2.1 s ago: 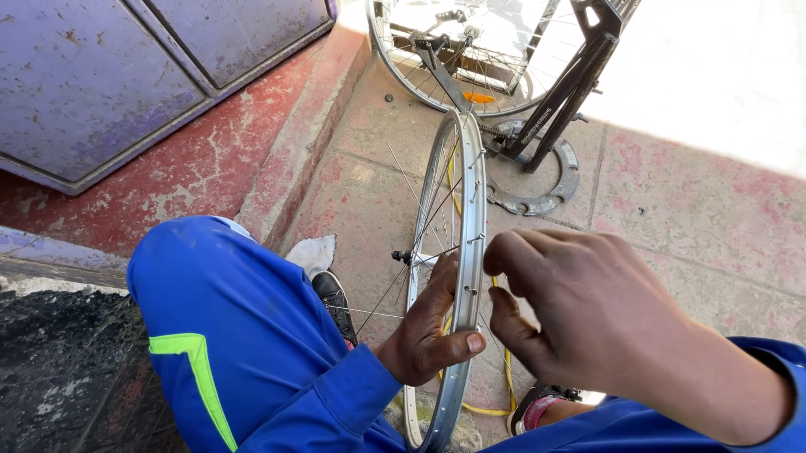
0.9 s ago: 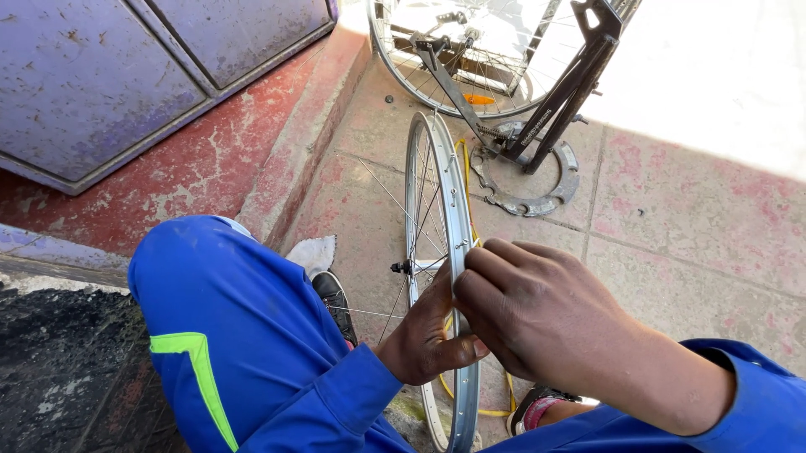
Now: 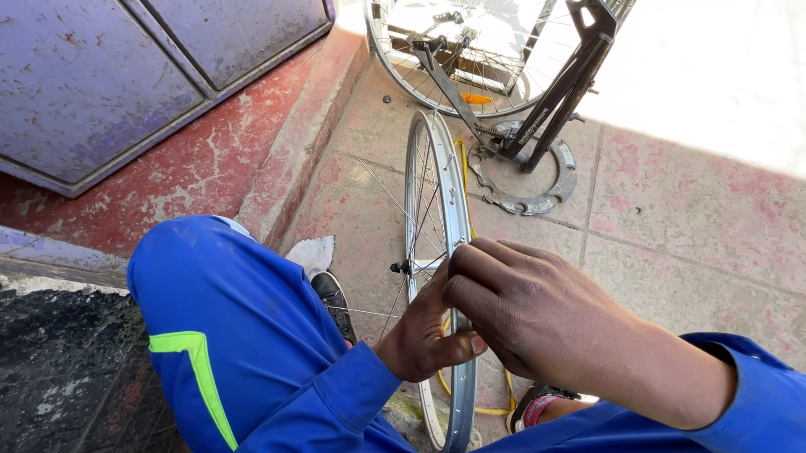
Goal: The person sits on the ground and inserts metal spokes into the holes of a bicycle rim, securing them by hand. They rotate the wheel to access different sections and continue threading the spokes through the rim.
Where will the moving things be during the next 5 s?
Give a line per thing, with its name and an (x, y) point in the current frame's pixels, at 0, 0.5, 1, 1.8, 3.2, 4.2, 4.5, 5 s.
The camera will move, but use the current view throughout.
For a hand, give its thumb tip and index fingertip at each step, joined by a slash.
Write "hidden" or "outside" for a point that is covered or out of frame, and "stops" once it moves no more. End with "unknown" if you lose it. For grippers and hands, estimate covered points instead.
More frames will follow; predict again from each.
silver bicycle wheel with loose spokes: (446, 252) (449, 254) (449, 256) (450, 255) (453, 255) (462, 256) stops
left hand: (479, 342)/(494, 268) (477, 343)/(492, 254) (477, 344)/(491, 258) (477, 346)/(493, 270) (484, 354)/(495, 246) (486, 343)/(478, 257) (484, 339)/(485, 252) (485, 340)/(484, 252)
right hand: (477, 321)/(457, 303) (471, 316)/(470, 297) (462, 303)/(473, 293) (463, 326)/(472, 294) (473, 268)/(481, 258) (503, 256)/(493, 239) (500, 264)/(497, 252) (490, 269)/(495, 259)

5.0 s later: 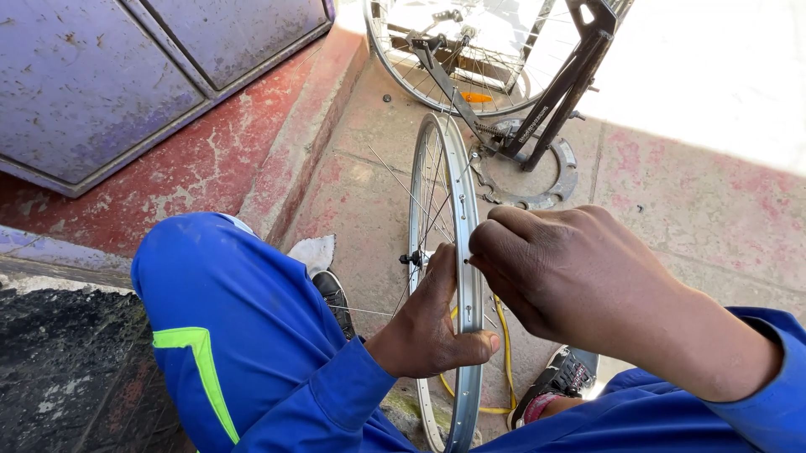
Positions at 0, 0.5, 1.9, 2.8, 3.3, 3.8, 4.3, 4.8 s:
left hand: (485, 340)/(484, 251) (486, 342)/(483, 255) (485, 342)/(482, 261) (483, 343)/(485, 254) (484, 344)/(483, 267) (484, 344)/(484, 260) (485, 343)/(479, 270) (479, 355)/(482, 265)
right hand: (490, 269)/(496, 258) (496, 274)/(485, 264) (477, 260)/(512, 263) (498, 275)/(488, 261) (474, 266)/(507, 259) (478, 262)/(509, 268) (534, 204)/(503, 217) (454, 222)/(486, 233)

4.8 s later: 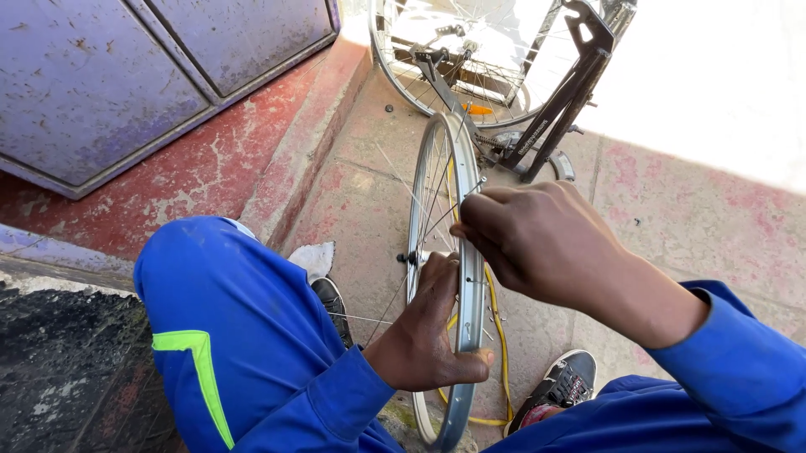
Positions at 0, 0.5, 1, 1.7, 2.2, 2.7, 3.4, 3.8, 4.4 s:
silver bicycle wheel with loose spokes: (463, 258) (467, 235) (460, 243) (441, 249) (442, 249) (434, 250) (448, 248) stops
left hand: (481, 358)/(485, 270) (491, 325)/(454, 245) (481, 331)/(485, 272) (459, 314)/(462, 248) (459, 314)/(457, 231) (453, 303)/(450, 241) (467, 316)/(464, 234) (471, 328)/(473, 243) (476, 328)/(457, 241)
right hand: (459, 227)/(490, 238) (468, 277)/(476, 270) (474, 277)/(490, 277) (488, 299)/(458, 262) (498, 320)/(460, 312) (528, 328)/(481, 326) (470, 263)/(479, 247) (478, 274)/(479, 257) (460, 282)/(492, 268)

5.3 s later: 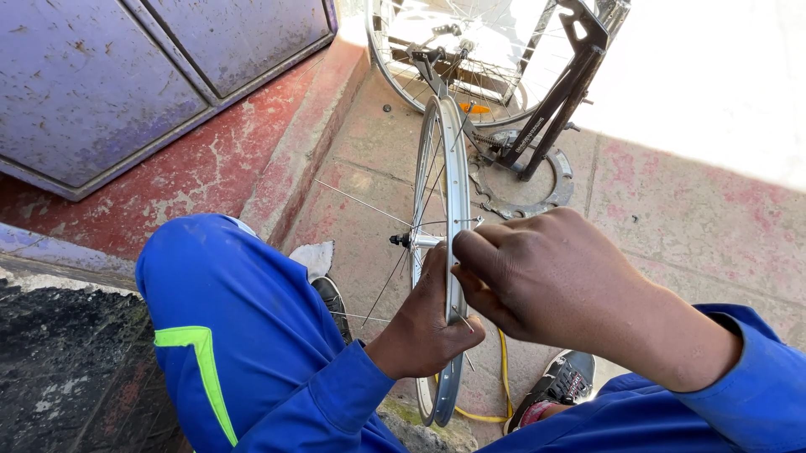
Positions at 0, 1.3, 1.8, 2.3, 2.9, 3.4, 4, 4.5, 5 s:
left hand: (472, 325)/(475, 247) (476, 324)/(477, 267) (474, 327)/(473, 237) (472, 323)/(474, 247) (474, 324)/(469, 240) (475, 326)/(482, 307) (473, 323)/(471, 251) (473, 321)/(469, 240) (479, 327)/(486, 307)
right hand: (464, 278)/(487, 272) (450, 274)/(478, 261) (472, 277)/(472, 264) (453, 267)/(488, 271) (454, 282)/(465, 258) (446, 292)/(488, 254) (457, 273)/(478, 265) (466, 236)/(486, 237) (448, 299)/(471, 294)

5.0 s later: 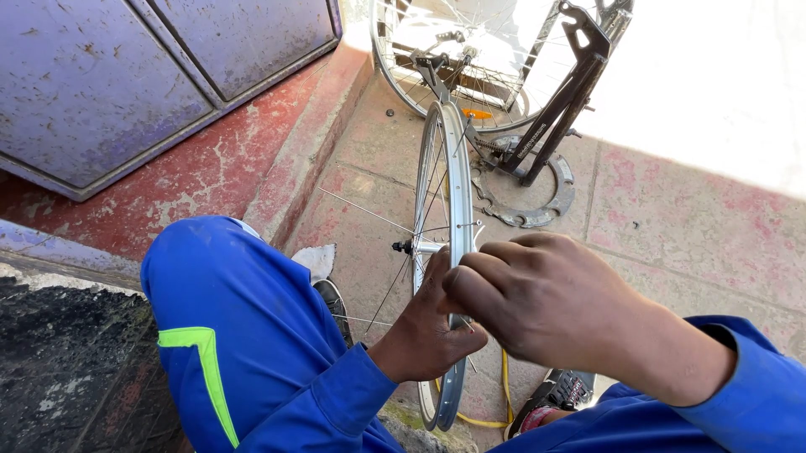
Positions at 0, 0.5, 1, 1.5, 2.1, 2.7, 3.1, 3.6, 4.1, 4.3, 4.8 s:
silver bicycle wheel with loose spokes: (456, 247) (458, 251) (459, 254) (451, 239) (453, 250) (438, 239) (444, 241) stops
left hand: (480, 333)/(487, 312) (476, 326)/(468, 245) (493, 331)/(460, 250) (501, 330)/(432, 218) (483, 347)/(454, 248) (473, 329)/(447, 241) (483, 339)/(449, 250) stops
right hand: (451, 304)/(474, 300) (481, 207)/(488, 228) (466, 236)/(510, 257) (458, 251)/(493, 257) (461, 284)/(508, 293) (461, 304)/(522, 301) (485, 294)/(517, 308) (497, 304)/(481, 284) (488, 293)/(489, 289) (480, 299)/(492, 277) (471, 311)/(496, 284)

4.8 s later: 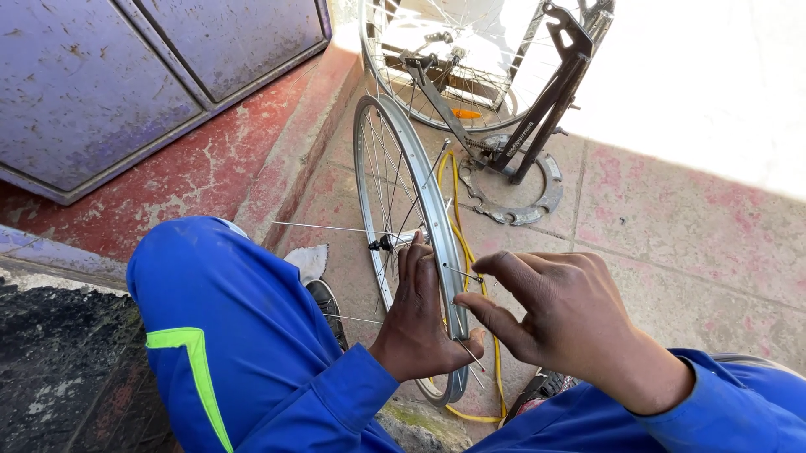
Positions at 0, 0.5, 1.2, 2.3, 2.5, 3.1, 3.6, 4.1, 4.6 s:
silver bicycle wheel with loose spokes: (436, 239) (438, 240) (442, 239) (440, 238) (439, 238) (441, 240) (450, 236) (482, 240) (479, 240)
left hand: (475, 332)/(441, 245) (478, 335)/(443, 244) (483, 334)/(450, 250) (479, 333)/(443, 241) (477, 331)/(448, 247) (479, 337)/(453, 256) (491, 344)/(467, 269) (448, 344)/(481, 257) (476, 337)/(493, 282)
right hand: (461, 306)/(486, 280) (483, 288)/(482, 276) (476, 278)/(505, 291) (470, 292)/(487, 263) (490, 292)/(482, 277) (503, 254)/(498, 275) (471, 301)/(505, 325) (477, 286)/(505, 308) (469, 301)/(503, 319)

